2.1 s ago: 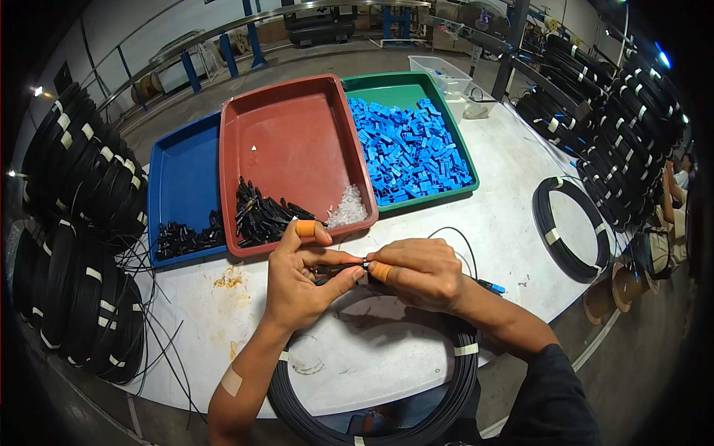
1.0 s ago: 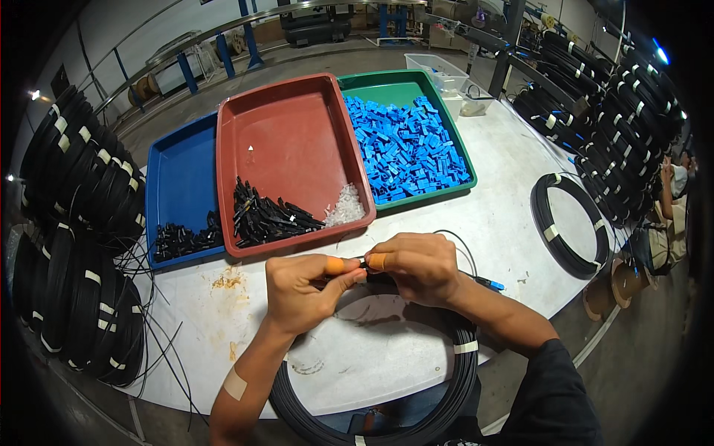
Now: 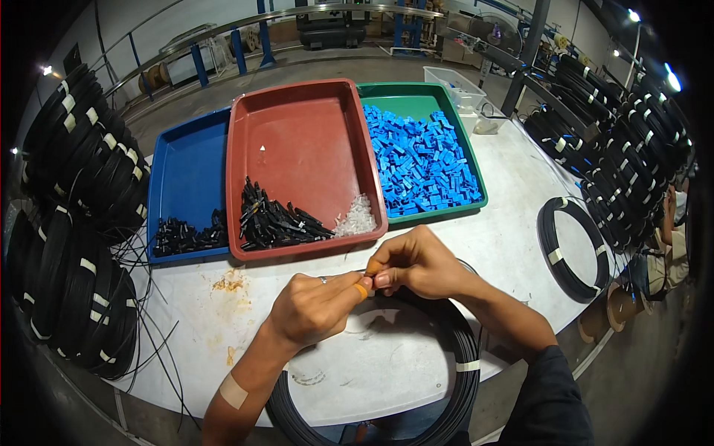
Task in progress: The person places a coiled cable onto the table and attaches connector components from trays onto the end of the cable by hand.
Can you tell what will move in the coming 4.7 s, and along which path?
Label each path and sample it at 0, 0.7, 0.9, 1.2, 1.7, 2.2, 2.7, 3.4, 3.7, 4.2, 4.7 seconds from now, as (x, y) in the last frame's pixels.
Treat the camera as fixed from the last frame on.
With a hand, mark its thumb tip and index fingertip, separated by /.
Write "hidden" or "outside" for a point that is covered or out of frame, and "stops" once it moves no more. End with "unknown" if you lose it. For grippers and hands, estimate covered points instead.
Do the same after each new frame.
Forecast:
coiled black cable with tape bands: (374, 372) (375, 372) (371, 373) (375, 370) (377, 365) (372, 371) (372, 370) (379, 372) (376, 372) (373, 367) (375, 352)
black connector body: (371, 281) (358, 277) (354, 271) (363, 278) (354, 267) (338, 274) (355, 270) (361, 283) (355, 281) (350, 274) (330, 312)
left hand: (353, 290)/(354, 286) (345, 276)/(349, 276) (349, 274)/(349, 272) (339, 283)/(351, 281) (340, 273)/(333, 260) (342, 281)/(335, 252) (344, 278)/(337, 251) (349, 283)/(351, 280) (341, 286)/(345, 287) (332, 257)/(329, 246) (338, 213)/(340, 204)
right hand: (366, 281)/(362, 278) (362, 276)/(364, 271) (367, 276)/(367, 270) (361, 274)/(361, 272) (368, 269)/(367, 260) (379, 287)/(350, 274) (376, 278)/(355, 259) (383, 280)/(374, 279) (360, 285)/(362, 279) (365, 283)/(360, 273) (377, 319)/(342, 306)

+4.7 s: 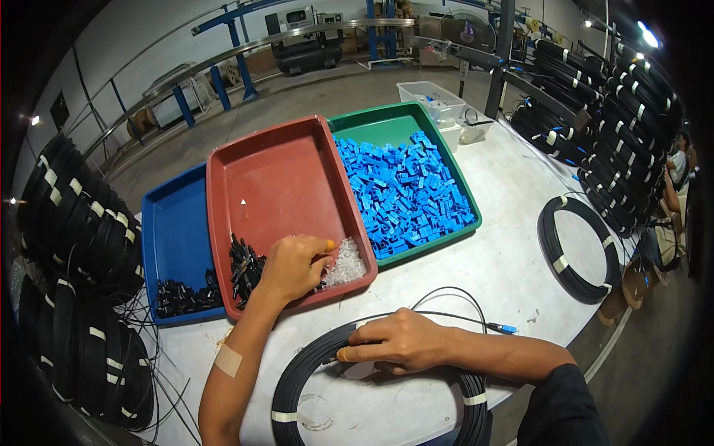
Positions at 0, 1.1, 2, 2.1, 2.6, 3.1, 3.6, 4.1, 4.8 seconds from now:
coiled black cable with tape bands: (379, 392) (385, 408) (376, 391) (376, 398) (387, 407) (386, 413) (380, 413) (383, 410) (386, 418)
black connector body: (331, 359) (316, 321) (324, 342) (330, 340) (352, 307) (341, 305) (345, 324) (343, 324) (346, 343)
small clear plastic cap: hidden hidden hidden hidden (326, 261) (325, 310) (337, 325) (335, 325) hidden
left hand: (331, 257)/(331, 247) (337, 365)/(332, 321) (349, 252)/(349, 241) (348, 251)/(347, 242) (325, 264)/(325, 255) (326, 319)/(314, 307) (338, 332)/(330, 324) (340, 332)/(331, 320) (346, 354)/(333, 300)
right hand: (381, 360)/(342, 353) (350, 318)/(327, 311) (367, 344)/(335, 333) (371, 345)/(341, 335) (382, 309)/(363, 302) (368, 309)/(353, 299) (378, 324)/(357, 318) (376, 322)/(360, 320) (386, 341)/(362, 338)

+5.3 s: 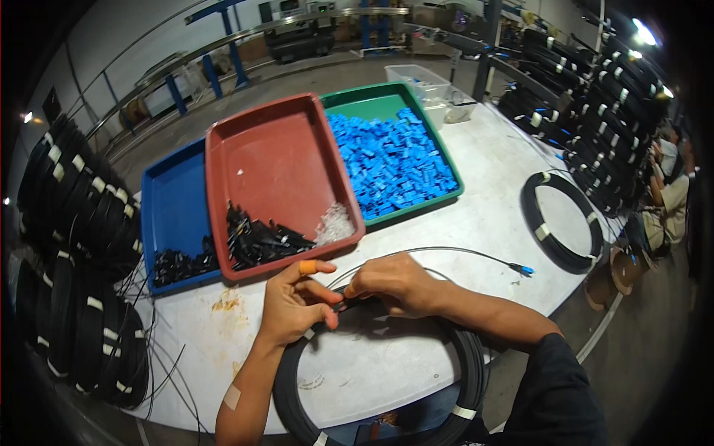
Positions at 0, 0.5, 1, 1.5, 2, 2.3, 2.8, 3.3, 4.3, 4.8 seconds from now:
coiled black cable with tape bands: (378, 377) (383, 362) (391, 340) (383, 336) (387, 363) (385, 371) (377, 371) (370, 376) stops
black connector body: (340, 300) (331, 296) hidden hidden hidden hidden (341, 270) (323, 275) (327, 286) (328, 286)
small clear plastic cap: hidden hidden hidden hidden hidden hidden (330, 272) (312, 277) hidden hidden
blue connector housing: hidden hidden hidden hidden hidden hidden (303, 225) (286, 269) (312, 278) (308, 279)
left hand: (334, 309)/(328, 266) (325, 313)/(312, 258) (367, 175)/(365, 165) (394, 146)/(392, 138) (386, 173)/(387, 163) (371, 165)/(370, 162) (299, 230)/(299, 210) (288, 272)/(288, 263) (317, 284)/(306, 274) (314, 283)/(302, 268)
right hand: (372, 301)/(353, 294) (367, 305)/(347, 295) (359, 333)/(335, 315) (347, 358)/(320, 324) (360, 308)/(341, 297) (358, 303)/(342, 294) (359, 272)/(350, 263) (347, 278)/(334, 267) (368, 305)/(326, 287) (371, 298)/(332, 285)

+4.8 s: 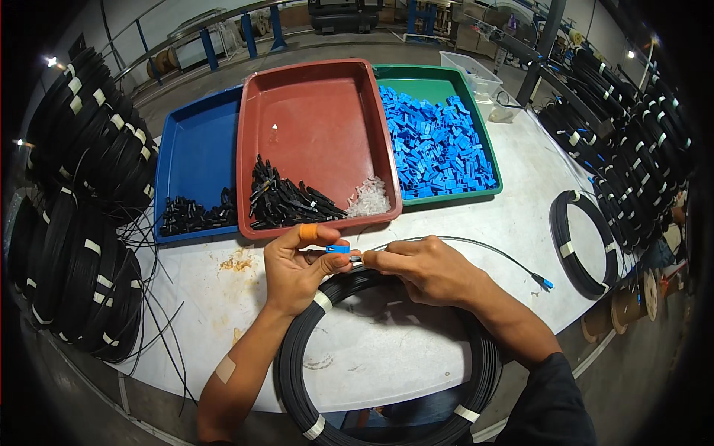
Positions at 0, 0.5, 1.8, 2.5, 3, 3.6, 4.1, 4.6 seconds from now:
black connector body: (357, 260) (367, 256) (379, 263) (376, 268) (373, 265) (373, 264) hidden hidden
blue connector housing: (338, 249) (334, 251) (358, 266) (357, 277) (358, 271) (367, 265) hidden hidden
left hand: (345, 254)/(333, 236) (347, 260)/(313, 209) (366, 270)/(349, 249) (359, 279)/(359, 243) (363, 277)/(359, 253) (362, 272)/(359, 257) (366, 280)/(369, 275) (365, 277)/(365, 265)
right hand: (397, 280)/(361, 259) (393, 265)/(381, 251) (385, 268)/(384, 250) (388, 268)/(394, 259) (383, 267)/(385, 259) (395, 263)/(388, 262) (382, 271)/(380, 270) (392, 270)/(389, 265)

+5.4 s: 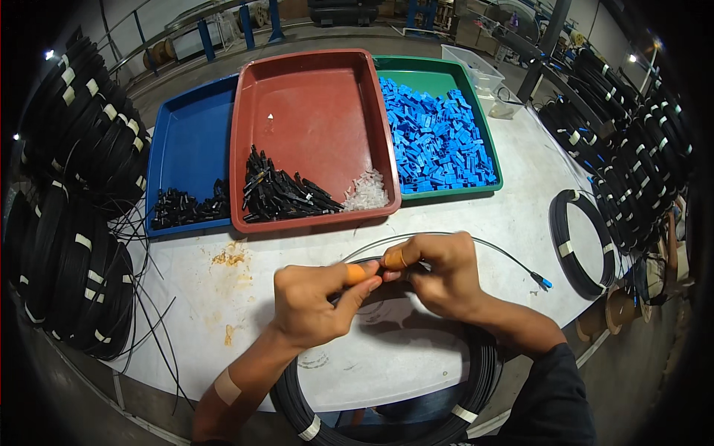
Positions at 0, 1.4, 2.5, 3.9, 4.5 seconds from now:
left hand: (364, 277)/(367, 267) (367, 277)/(365, 268) (362, 298)/(364, 300) (365, 294)/(357, 282) (358, 298)/(359, 303)
right hand: (392, 269)/(392, 263) (395, 274)/(395, 270) (380, 298)/(386, 292) (384, 285)/(389, 280) (382, 291)/(384, 289)

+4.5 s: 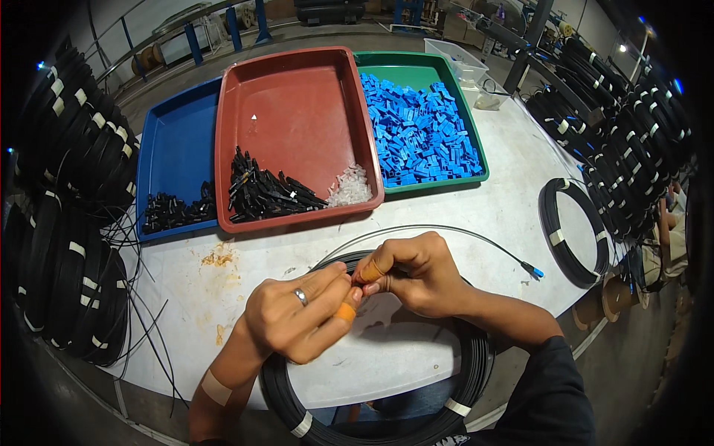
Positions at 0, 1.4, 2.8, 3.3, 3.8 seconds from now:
black connector body: hidden (350, 275) (337, 235) (296, 258) hidden
left hand: (341, 292)/(341, 296) (346, 287)/(338, 278) (317, 250)/(322, 247) (285, 270)/(284, 262) (296, 349)/(271, 290)
right hand: (365, 285)/(367, 282) (376, 272)/(369, 273) (368, 253)/(367, 235) (468, 288)/(462, 256) (439, 378)/(478, 320)

